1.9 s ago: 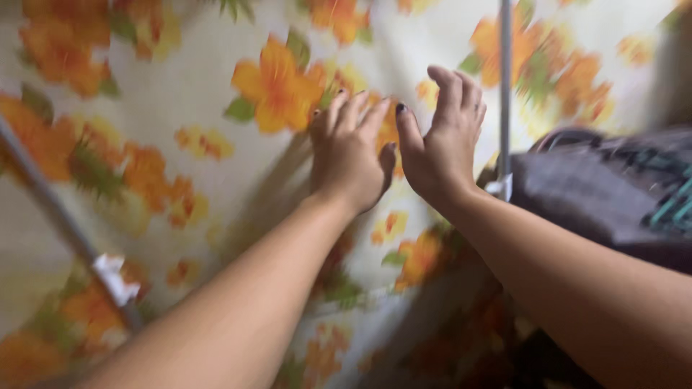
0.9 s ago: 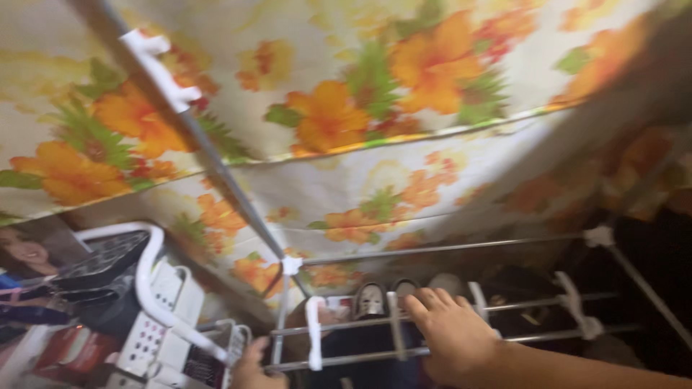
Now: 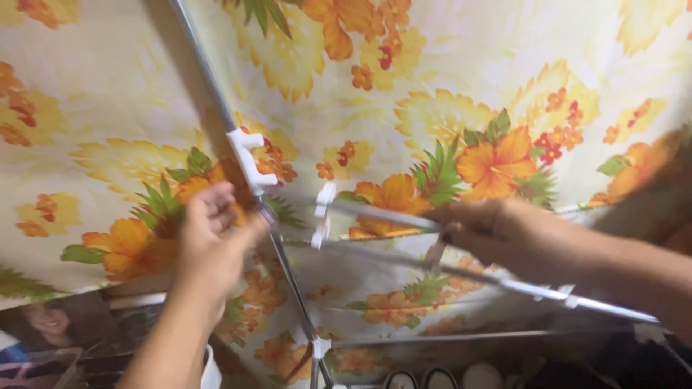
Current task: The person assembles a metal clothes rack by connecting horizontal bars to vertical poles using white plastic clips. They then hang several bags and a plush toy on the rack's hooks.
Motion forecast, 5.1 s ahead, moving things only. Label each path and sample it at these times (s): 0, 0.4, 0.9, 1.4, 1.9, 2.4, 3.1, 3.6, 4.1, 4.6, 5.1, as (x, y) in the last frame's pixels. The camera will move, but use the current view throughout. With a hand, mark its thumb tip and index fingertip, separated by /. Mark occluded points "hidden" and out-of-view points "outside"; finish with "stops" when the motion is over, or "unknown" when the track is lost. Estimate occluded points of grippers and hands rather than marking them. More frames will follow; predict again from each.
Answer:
double metal rail with white hooks: (465, 252) (470, 195) (475, 173) (490, 187) (480, 168) (477, 129) (504, 142) (480, 143) (475, 115) (482, 125) (500, 126)
left hand: (267, 219)/(236, 189) (224, 136)/(227, 146) (238, 139)/(231, 155) (238, 135)/(234, 154) (239, 130)/(242, 154) (237, 131)/(248, 152) (244, 162)/(239, 180) (260, 185)/(268, 186) (262, 181)/(273, 191) (270, 178)/(279, 190) (278, 177)/(276, 192)
right hand: (441, 237)/(417, 217) (472, 181)/(440, 159) (467, 159)/(421, 137) (481, 172)/(440, 148) (472, 159)/(431, 138) (477, 117)/(426, 111) (460, 79)/(454, 72) (287, 173)/(275, 175) (301, 169)/(288, 177) (295, 171)/(284, 177) (322, 218)/(326, 225)

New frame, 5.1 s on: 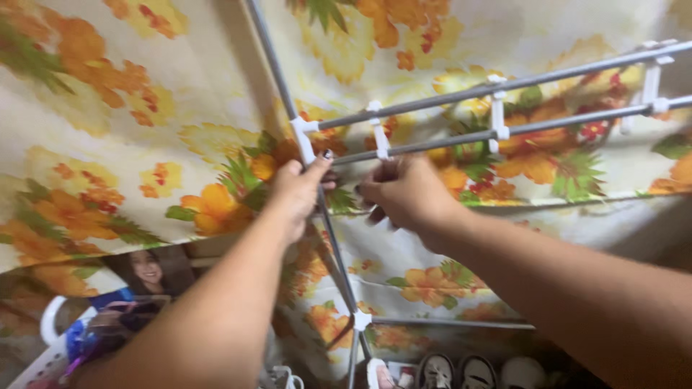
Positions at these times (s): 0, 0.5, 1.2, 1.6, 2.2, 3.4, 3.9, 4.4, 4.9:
double metal rail with white hooks: (530, 104) (537, 102) (536, 94) (543, 93) (541, 87) (520, 125) (529, 127) (541, 125) (532, 125)
left hand: (329, 156)/(327, 170) (320, 149)/(329, 165) (321, 151)/(323, 163) (334, 162)/(332, 163) (335, 172)/(333, 161) (330, 192)/(324, 175) (335, 183)/(321, 176) (458, 272)/(433, 269) outside
right hand: (365, 188)/(368, 194) (402, 159)/(395, 152) (405, 155)/(389, 154) (404, 154)/(390, 153) (406, 150)/(390, 150) (377, 165)/(373, 163) (386, 163)/(372, 156) (477, 166)/(455, 145) outside

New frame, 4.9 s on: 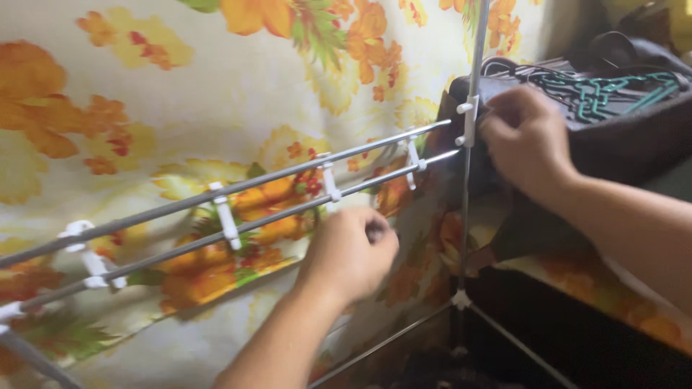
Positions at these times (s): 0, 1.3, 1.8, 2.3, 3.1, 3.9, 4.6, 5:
double metal rail with white hooks: (276, 197) (276, 197) (259, 208) (264, 204) (260, 208) (261, 220) (264, 232) (267, 226)
left hand: (394, 233)/(385, 229) (231, 267)/(225, 268) outside outside outside outside outside outside
right hand: (480, 119)/(484, 108) (287, 154)/(281, 155) outside outside/(18, 281) outside/(13, 279) (10, 271)/(37, 263) (21, 271)/(46, 268) (43, 244)/(37, 259)

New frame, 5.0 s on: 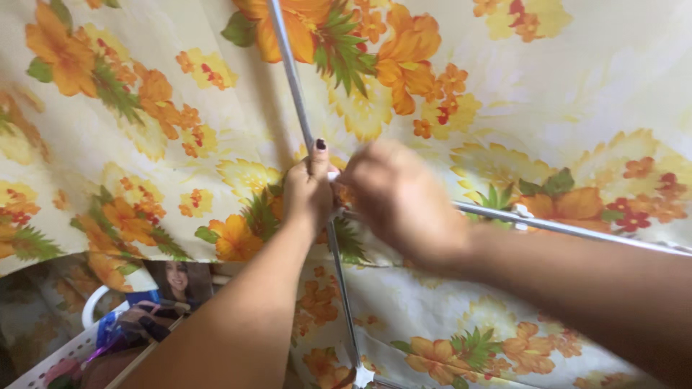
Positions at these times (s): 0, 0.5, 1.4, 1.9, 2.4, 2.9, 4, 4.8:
double metal rail with white hooks: (546, 243) (547, 243) (578, 272) (481, 280) (534, 321) (456, 305) (485, 324) (532, 314)
left hand: (317, 144)/(334, 174) (322, 195)/(333, 214) (320, 192)/(327, 215) (413, 265)/(403, 265) (517, 316)/(527, 313) (501, 350)/(474, 329) (517, 363)/(507, 331) (438, 310)/(443, 308)
right hand: (366, 181)/(357, 190) (348, 229)/(353, 222) (374, 250)/(372, 244) outside/(593, 18) outside outside (657, 345)/(610, 311) (681, 335)/(647, 318)

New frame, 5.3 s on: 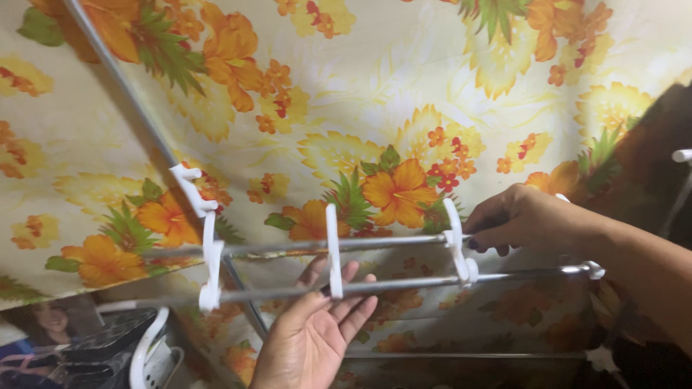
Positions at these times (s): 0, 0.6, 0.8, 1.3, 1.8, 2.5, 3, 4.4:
double metal rail with white hooks: (389, 265) (386, 288) (391, 287) (392, 286) (384, 276) (365, 272) (363, 265) (368, 259)
left hand: (320, 291)/(327, 262) (376, 269)/(404, 263) (375, 265)/(409, 264) (384, 264)/(418, 267) (394, 267)/(404, 262) (383, 260)/(390, 254) (385, 260)/(393, 247) (397, 251)/(403, 246)
right hand: (468, 244)/(466, 244) (488, 327)/(447, 257) (499, 324)/(477, 269) (500, 314)/(476, 258) (493, 298)/(473, 241) (580, 222)/(575, 224) (564, 242)/(568, 225) (555, 232)/(541, 228)

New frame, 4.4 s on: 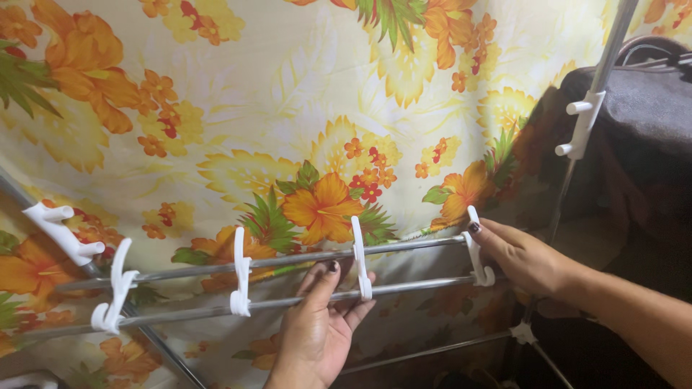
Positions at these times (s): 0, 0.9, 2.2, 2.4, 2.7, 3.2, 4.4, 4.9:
double metal rail with white hooks: (301, 281) (304, 274) (306, 270) (305, 279) (307, 270) (299, 261) (324, 189) (308, 172)
left hand: (329, 269)/(336, 262) (286, 258)/(296, 252) (283, 256)/(291, 246) (280, 267)/(291, 255) (285, 256)/(295, 254) (277, 249)/(299, 238) (8, 217)/(33, 221) (16, 212)/(47, 219)
right hand: (475, 229)/(464, 225) (471, 221)/(463, 227) (478, 211)/(469, 224) (481, 194)/(490, 187) (293, 198)/(292, 189) (158, 277)/(130, 260) (150, 208)/(130, 201) (132, 206)/(112, 196)

